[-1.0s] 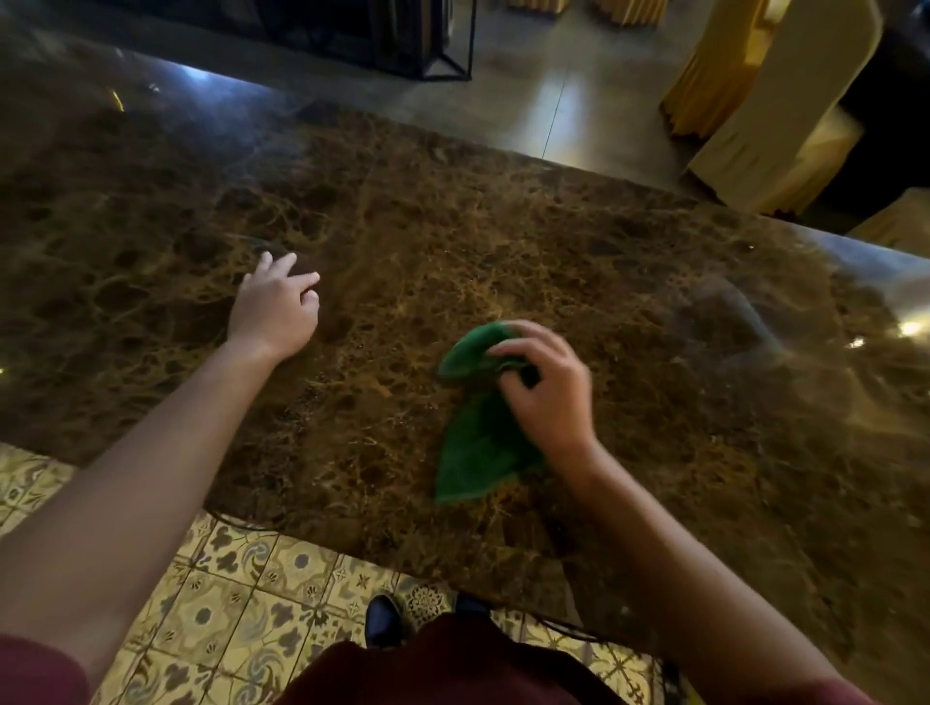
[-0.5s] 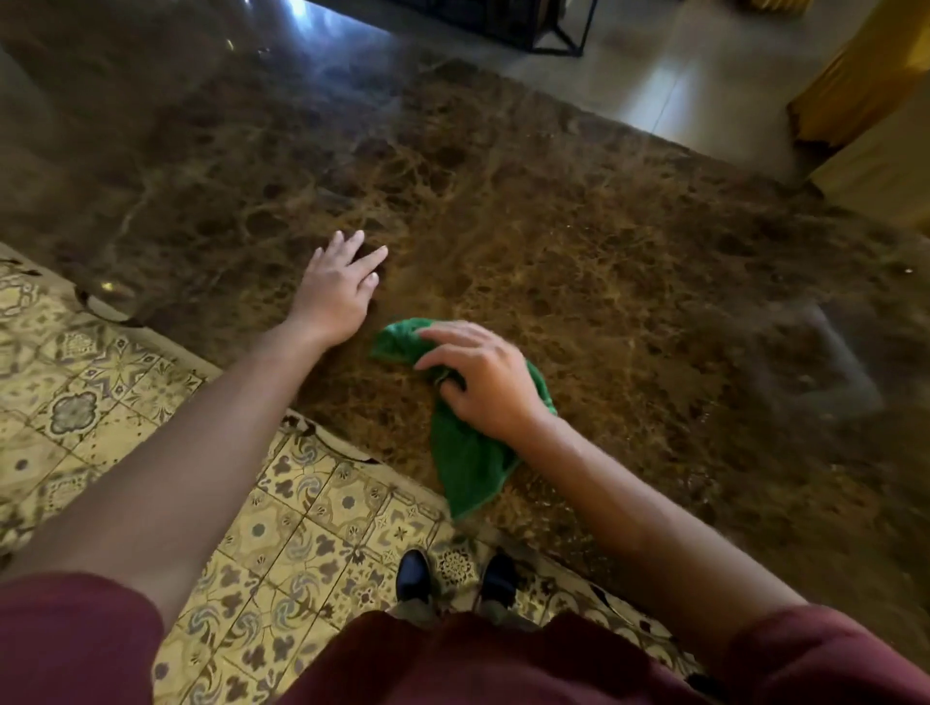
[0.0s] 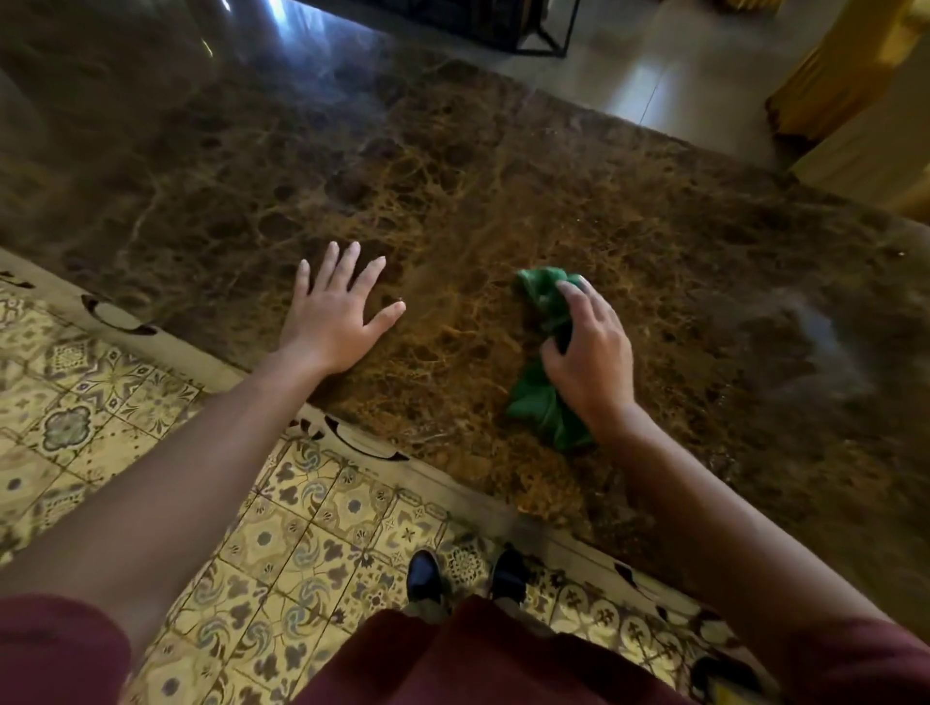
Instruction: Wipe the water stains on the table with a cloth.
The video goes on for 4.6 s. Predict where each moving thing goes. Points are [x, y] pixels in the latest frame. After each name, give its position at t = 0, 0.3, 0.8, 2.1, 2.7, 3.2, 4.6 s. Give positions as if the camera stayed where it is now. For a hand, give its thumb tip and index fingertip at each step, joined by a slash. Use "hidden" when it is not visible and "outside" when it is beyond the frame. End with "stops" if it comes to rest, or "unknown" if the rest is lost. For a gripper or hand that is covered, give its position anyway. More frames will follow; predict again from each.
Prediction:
green cloth: [546, 360] [447, 454] [646, 506] [789, 486] [632, 554] [780, 540] outside
left hand: [396, 303]/[373, 260] [391, 294]/[376, 258] [496, 316]/[495, 278] [498, 319]/[486, 293] [500, 319]/[480, 294] [746, 394]/[753, 402] outside
right hand: [554, 343]/[560, 293] [435, 419]/[409, 405] [716, 454]/[704, 432] [874, 425]/[870, 408] [558, 504]/[545, 490] [844, 483]/[839, 465] outside

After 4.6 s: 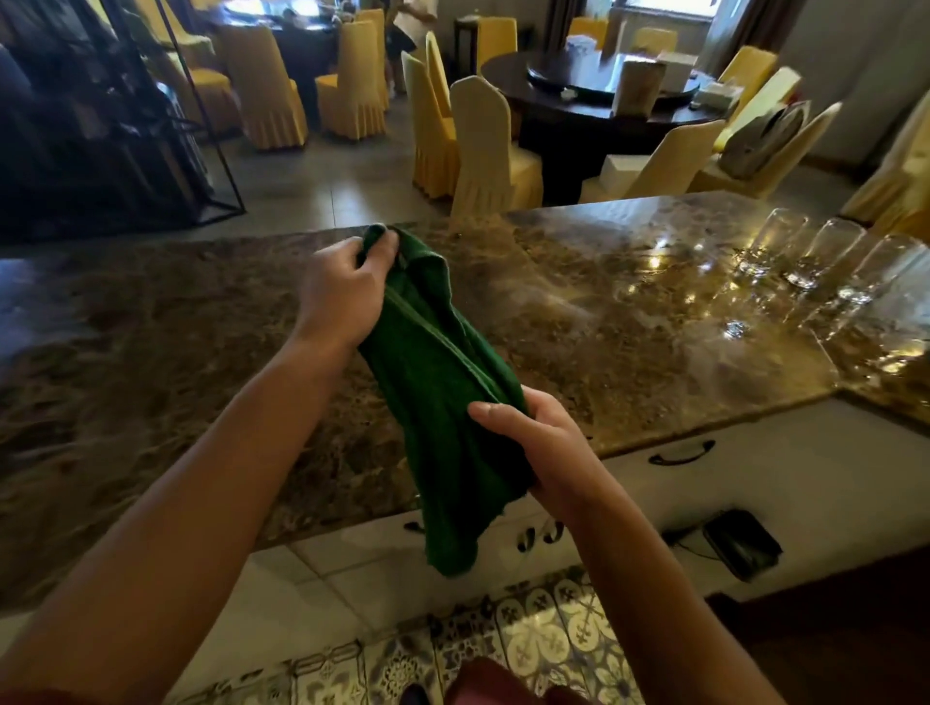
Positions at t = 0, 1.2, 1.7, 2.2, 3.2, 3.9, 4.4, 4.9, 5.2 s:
green cloth: [440, 392] [470, 485] [539, 463] [708, 414] [659, 245] [640, 263] [631, 267] [645, 262] [658, 243]
left hand: [391, 229]/[391, 269] [455, 428]/[452, 445] [576, 408]/[570, 415] [738, 343]/[735, 360] [638, 217]/[638, 221] [615, 245]/[603, 233] [628, 265]/[594, 251] [637, 252]/[628, 252] [659, 208]/[655, 203]
right hand: [468, 402]/[449, 387] [476, 422]/[490, 416] [611, 454]/[572, 483] [763, 367]/[718, 362] [700, 210]/[679, 221] [665, 239]/[668, 220] [648, 265]/[646, 248] [657, 285]/[660, 260] [683, 230]/[667, 233]

